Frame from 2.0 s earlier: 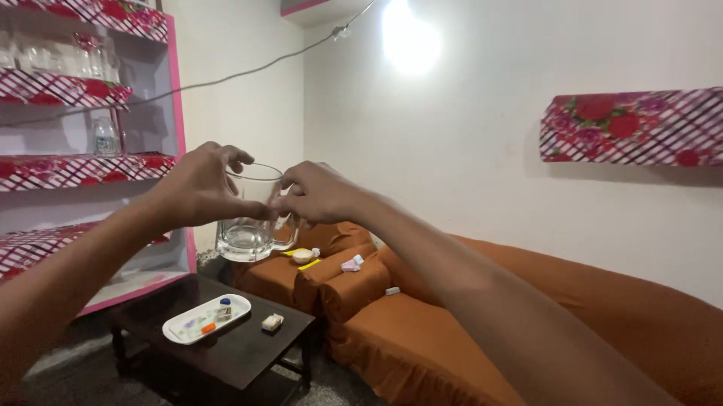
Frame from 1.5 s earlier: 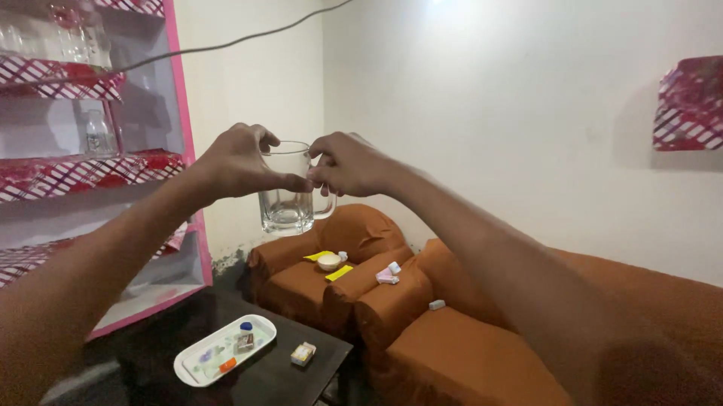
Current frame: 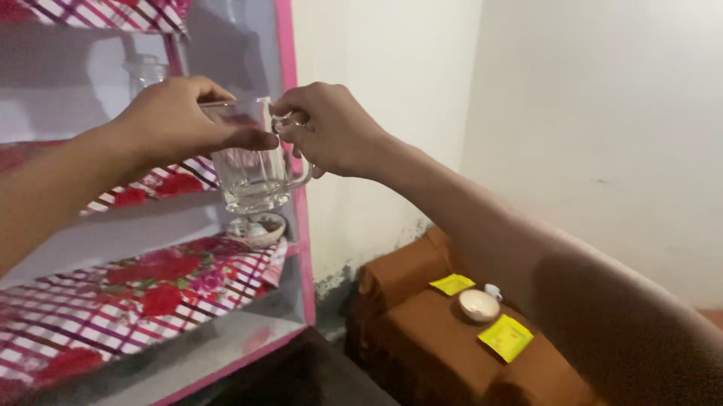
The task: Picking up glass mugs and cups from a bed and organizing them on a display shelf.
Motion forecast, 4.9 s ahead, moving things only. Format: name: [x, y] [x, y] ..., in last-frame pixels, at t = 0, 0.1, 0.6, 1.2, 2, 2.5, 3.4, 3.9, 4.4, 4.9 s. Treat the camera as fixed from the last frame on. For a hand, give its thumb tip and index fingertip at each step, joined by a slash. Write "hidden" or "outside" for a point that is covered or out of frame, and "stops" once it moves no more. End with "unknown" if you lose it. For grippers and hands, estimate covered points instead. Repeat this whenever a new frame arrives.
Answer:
clear glass mug with handle: [249, 158] [192, 131] outside outside outside outside outside outside outside outside
left hand: [267, 150]/[224, 105] [224, 125]/[169, 77] [66, 93]/[15, 79] outside outside outside outside outside outside outside
right hand: [285, 130]/[277, 112] [244, 107]/[236, 92] [69, 37]/[61, 29] outside outside outside outside outside outside outside

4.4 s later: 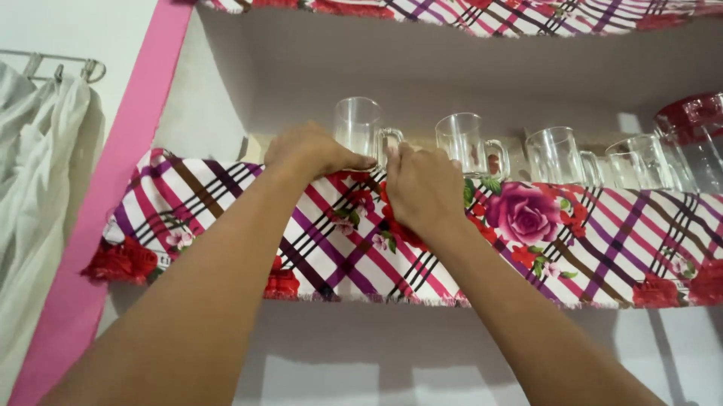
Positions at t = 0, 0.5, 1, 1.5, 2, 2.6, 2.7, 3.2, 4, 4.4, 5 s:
clear glass mug with handle: [359, 132] [359, 139] [359, 134] [368, 151] [368, 151] [368, 151] [368, 151] hidden hidden hidden hidden
left hand: [376, 168]/[322, 155] [380, 177]/[331, 172] [374, 177]/[341, 172] [364, 215]/[350, 176] [404, 187]/[415, 159] [718, 213]/[722, 183] outside unknown
right hand: [388, 146]/[401, 165] [388, 162]/[396, 173] [387, 160]/[405, 187] [379, 188]/[395, 193] [439, 190]/[434, 193] outside outside unknown

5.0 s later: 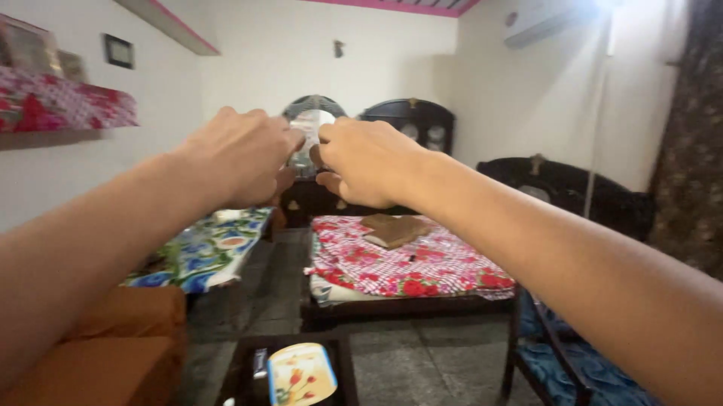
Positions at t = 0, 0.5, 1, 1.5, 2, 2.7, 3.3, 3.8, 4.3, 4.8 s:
left hand: [279, 182]/[274, 160] [357, 163]/[359, 137] [398, 151]/[403, 130] [449, 154]/[445, 140] [476, 144]/[470, 133] [481, 150]/[477, 143] [452, 160]/[449, 152] [416, 185]/[414, 179] [409, 241]/[411, 235] [403, 277]/[406, 278]
right hand: [323, 184]/[334, 168] [384, 163]/[380, 153] [413, 161]/[415, 151] [450, 160]/[451, 153] [479, 148]/[482, 143] [484, 154]/[487, 150] [462, 159]/[461, 151] [423, 193]/[422, 185] [423, 258]/[419, 254] [419, 286]/[411, 284]

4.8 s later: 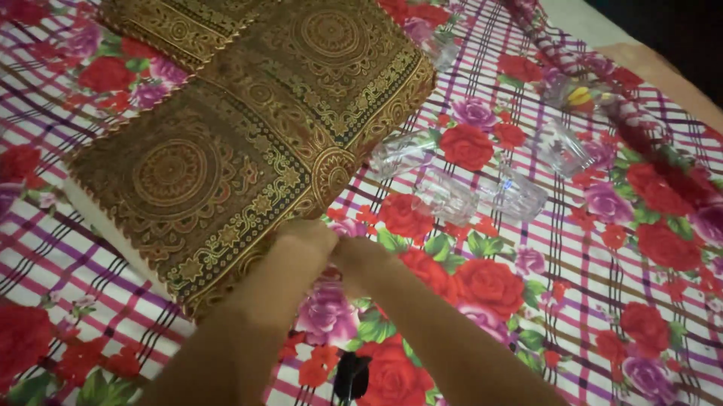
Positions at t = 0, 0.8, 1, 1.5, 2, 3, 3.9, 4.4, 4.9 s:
clear glass mug with handle: [326, 274] [322, 263] [324, 260] [330, 265] [339, 276] [414, 16] hidden hidden hidden
left hand: [307, 270]/[320, 253] [333, 250]/[327, 227] [338, 247]/[326, 224] [343, 268]/[317, 241] [333, 277]/[323, 255] [263, 175]/[232, 136] unknown
right hand: [357, 290]/[336, 265] [346, 300]/[330, 244] [341, 294]/[333, 234] [335, 275]/[340, 220] [338, 299]/[341, 244] [375, 126]/[476, 29] unknown

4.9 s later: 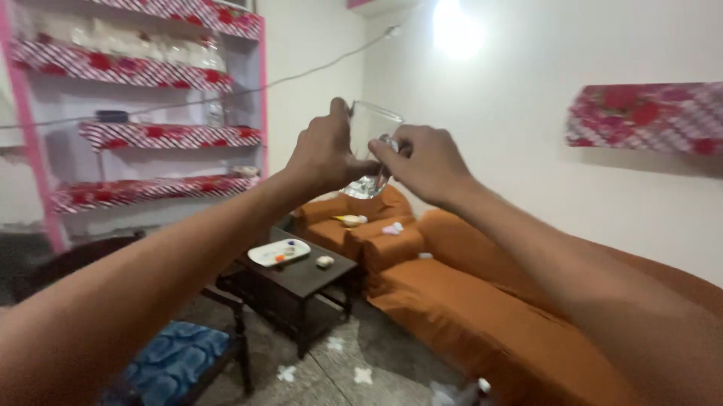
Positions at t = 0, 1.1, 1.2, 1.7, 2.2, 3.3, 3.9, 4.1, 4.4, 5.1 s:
clear glass mug with handle: [371, 150] [306, 132] [301, 129] [278, 134] [248, 128] [163, 88] [141, 41] [134, 28] [118, 8] outside
left hand: [384, 169]/[344, 120] [307, 145]/[287, 131] [305, 140]/[283, 127] [292, 140]/[269, 124] [260, 135]/[238, 128] [174, 94]/[145, 84] [155, 47]/[128, 36] [148, 35]/[124, 26] [133, 16]/[105, 6] outside
right hand: [373, 144]/[392, 160] [325, 122]/[323, 127] [320, 118]/[318, 125] [294, 125]/[292, 131] [264, 120]/[261, 123] [182, 82]/[180, 85] [163, 45]/[162, 40] [156, 30]/[155, 26] [142, 11]/[140, 5] outside

